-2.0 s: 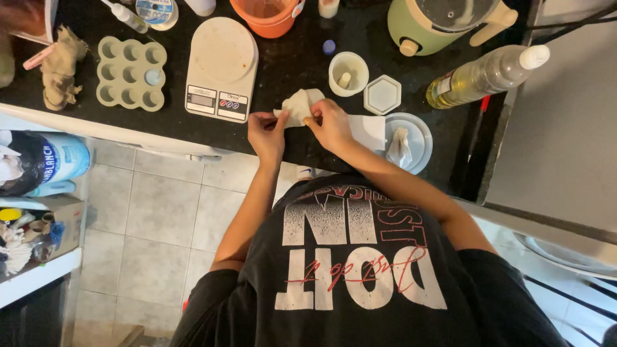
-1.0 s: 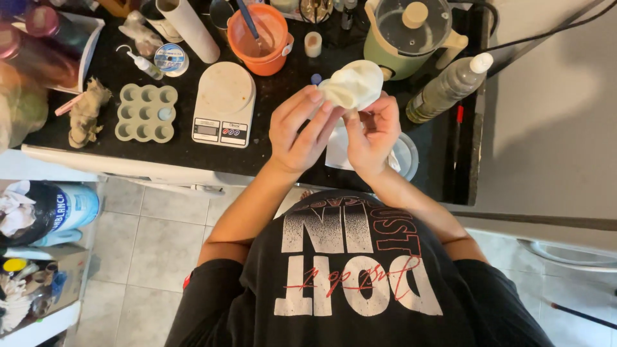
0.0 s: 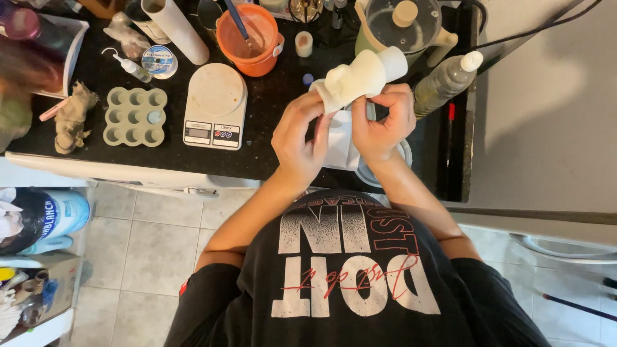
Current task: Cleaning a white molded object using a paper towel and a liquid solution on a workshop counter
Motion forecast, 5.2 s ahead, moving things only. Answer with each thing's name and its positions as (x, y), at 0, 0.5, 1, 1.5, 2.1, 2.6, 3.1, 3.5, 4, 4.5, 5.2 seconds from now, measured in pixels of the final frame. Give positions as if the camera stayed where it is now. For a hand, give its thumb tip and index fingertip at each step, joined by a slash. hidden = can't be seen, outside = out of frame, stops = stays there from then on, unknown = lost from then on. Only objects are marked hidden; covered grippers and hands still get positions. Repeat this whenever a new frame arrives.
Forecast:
white silicone mold: (359, 78) (345, 79) (325, 86) (334, 79) (336, 100) (324, 114) (325, 111) (326, 110) (330, 106) stops
plastic bottle of yellow liquid: (443, 86) (443, 86) (443, 86) (443, 86) (443, 86) (443, 86) (443, 86) (440, 84) (465, 69) (469, 61) (458, 37)
left hand: (330, 107)/(328, 105) (328, 114)/(330, 113) (316, 109)/(305, 115) (331, 127)/(334, 113) (327, 124)/(323, 129) (325, 121)/(321, 120) (318, 128)/(312, 120) (323, 127)/(310, 134) (334, 134)/(329, 125) (339, 130)/(332, 123) (340, 128)/(332, 123)
right hand: (367, 88)/(373, 102) (350, 95)/(364, 102) (336, 110)/(353, 96) (335, 115)/(341, 110) (312, 133)/(314, 133) (352, 99)/(345, 86) (415, 102)/(427, 89) (422, 92)/(474, 68) (433, 72)/(489, 48) (439, 56)/(423, 39) (426, 38)/(405, 33)

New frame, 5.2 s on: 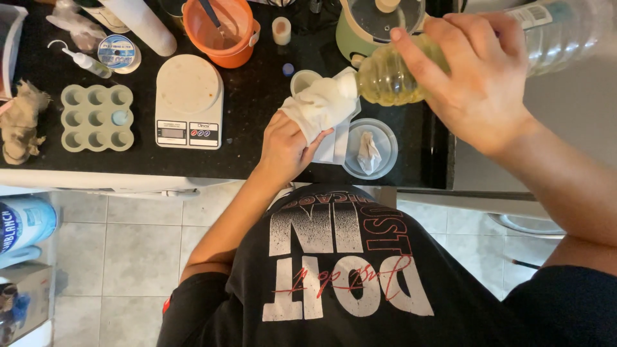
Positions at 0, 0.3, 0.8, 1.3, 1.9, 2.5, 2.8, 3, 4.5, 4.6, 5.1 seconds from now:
white silicone mold: (320, 103) (319, 103) (325, 103) (327, 104) (314, 97) (303, 104) (306, 105) (309, 107) (325, 100) stops
plastic bottle of yellow liquid: (472, 53) (474, 52) (416, 62) (423, 79) stops
white paper towel: (332, 147) (332, 147) (332, 147) (332, 147) (332, 147) (331, 138) (330, 133) (372, 115) (337, 124) stops
left hand: (329, 131)/(320, 125) (329, 130)/(318, 127) (328, 132)/(320, 124) (331, 134)/(322, 118) (320, 125)/(310, 121) (311, 131)/(303, 119) (314, 134)/(305, 123) (319, 136)/(310, 126) (343, 146)/(328, 132) stops
right hand: (422, 39)/(400, 34) (434, 35)/(399, 32) (394, 96)/(422, 20) (404, 84)/(442, 58) (331, 131)/(361, 88) (309, 146)/(308, 144) (333, 139)/(327, 129) (375, 111)/(364, 108) (342, 126)/(331, 120) (342, 131)/(334, 126) (348, 124)/(329, 125)

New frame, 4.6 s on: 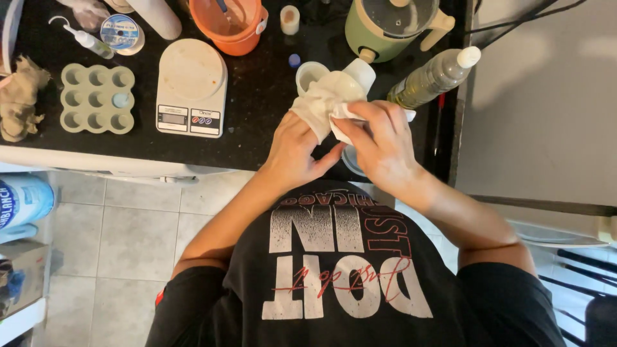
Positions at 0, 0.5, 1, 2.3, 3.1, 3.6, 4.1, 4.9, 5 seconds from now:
white silicone mold: (334, 94) (335, 95) (332, 98) (322, 97) (325, 108) (329, 115) (326, 114) (336, 94) (334, 89)
white paper towel: (345, 120) (345, 122) (354, 119) (406, 103) (430, 107) (448, 126) (426, 143) (401, 131) (387, 143)
left hand: (349, 143)/(335, 127) (349, 144)/(336, 127) (348, 143)/(333, 130) (329, 144)/(322, 122) (331, 161)/(324, 134) (331, 172)/(329, 142) (334, 170)/(330, 141) (347, 165)/(347, 125) (344, 158)/(344, 118)
right hand: (347, 126)/(339, 120) (354, 120)/(334, 120) (364, 114)/(342, 108) (387, 98)/(361, 94) (410, 105)/(383, 99) (408, 112)/(390, 108) (400, 127)/(369, 120) (389, 119)/(366, 107) (376, 132)/(351, 121)

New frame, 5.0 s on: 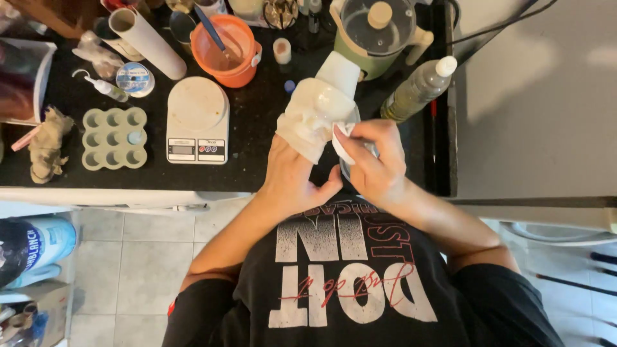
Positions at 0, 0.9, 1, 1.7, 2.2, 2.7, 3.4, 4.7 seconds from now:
white silicone mold: (319, 106) (316, 104) (323, 107) (325, 109) (330, 107) (338, 117) (336, 137) (337, 110)
white paper towel: (344, 140) (335, 140) (345, 144) (334, 167) (336, 166) (362, 143) (400, 156) (356, 146)
left hand: (336, 168)/(330, 131) (331, 164)/(329, 129) (338, 170)/(337, 131) (337, 191)/(340, 134) (337, 198)/(338, 128) (343, 207)/(340, 142) (322, 147)/(325, 155) (357, 179)/(346, 136)
right hand: (357, 139)/(334, 132) (354, 138)/(326, 131) (365, 144)/(339, 138) (346, 166)/(327, 166) (344, 169)/(331, 169) (372, 148)/(353, 148) (410, 149)/(405, 151) (354, 146)/(351, 132)

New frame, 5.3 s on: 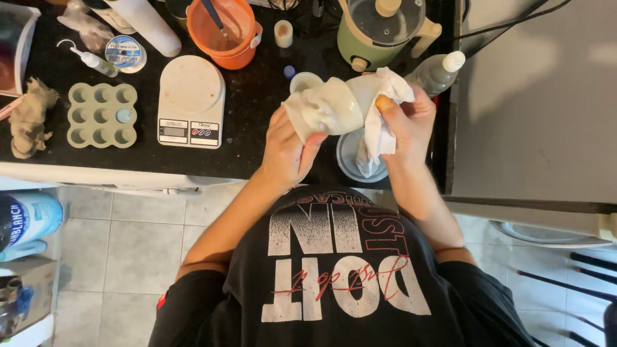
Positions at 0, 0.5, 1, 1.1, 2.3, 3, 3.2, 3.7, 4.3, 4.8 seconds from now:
white silicone mold: (335, 105) (334, 103) (332, 104) (335, 104) (334, 91) (327, 83) (333, 80) (327, 87) (333, 88) (350, 106)
white paper towel: (382, 120) (382, 103) (379, 101) (382, 98) (345, 131) (339, 135) (321, 129) (343, 128) (348, 127) (404, 115)
left hand: (322, 133)/(324, 123) (323, 125)/(279, 70) (332, 122)/(293, 73) (342, 133)/(304, 84) (302, 109)/(301, 79) (269, 120)/(293, 75) (272, 118)/(299, 71) (264, 120)/(293, 73) (289, 118)/(291, 72) (342, 131)/(311, 92)
right hand: (370, 96)/(386, 84) (379, 91)/(382, 70) (376, 89)/(376, 75) (380, 86)/(381, 75) (355, 125)/(344, 112) (349, 137)/(331, 126) (336, 132)/(315, 119) (353, 130)/(335, 117) (358, 131)/(339, 117) (405, 116)/(398, 106)

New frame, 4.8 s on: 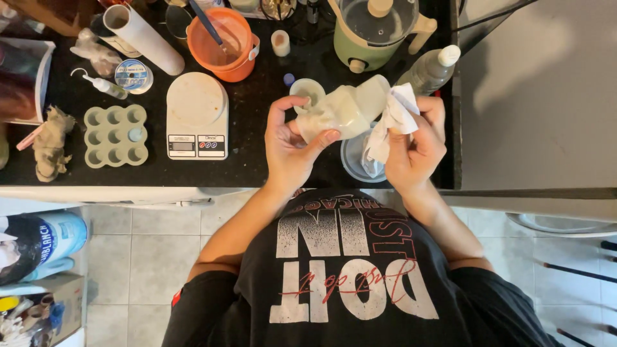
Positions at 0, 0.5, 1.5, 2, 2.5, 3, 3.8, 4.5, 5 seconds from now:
white silicone mold: (342, 110) (345, 113) (327, 90) (326, 91) (329, 91) (335, 102) (307, 100) (323, 106) (315, 132)
white paper towel: (395, 116) (391, 108) (337, 131) (339, 123) (338, 129) (391, 82) (339, 120) (334, 147) (356, 110)
left hand: (337, 135)/(305, 100) (340, 142)/(314, 99) (319, 111)/(295, 81) (322, 121)/(299, 88) (322, 122)/(298, 85) (322, 133)/(311, 101) (299, 116)/(266, 86) (301, 121)/(277, 94) (318, 165)/(325, 164)
right hand: (396, 116)/(389, 107) (392, 108)/(385, 99) (353, 130)/(329, 119) (348, 122)/(331, 108) (345, 126)/(333, 114) (384, 88)/(373, 66) (353, 126)/(330, 107) (341, 143)/(319, 136) (374, 112)/(343, 106)

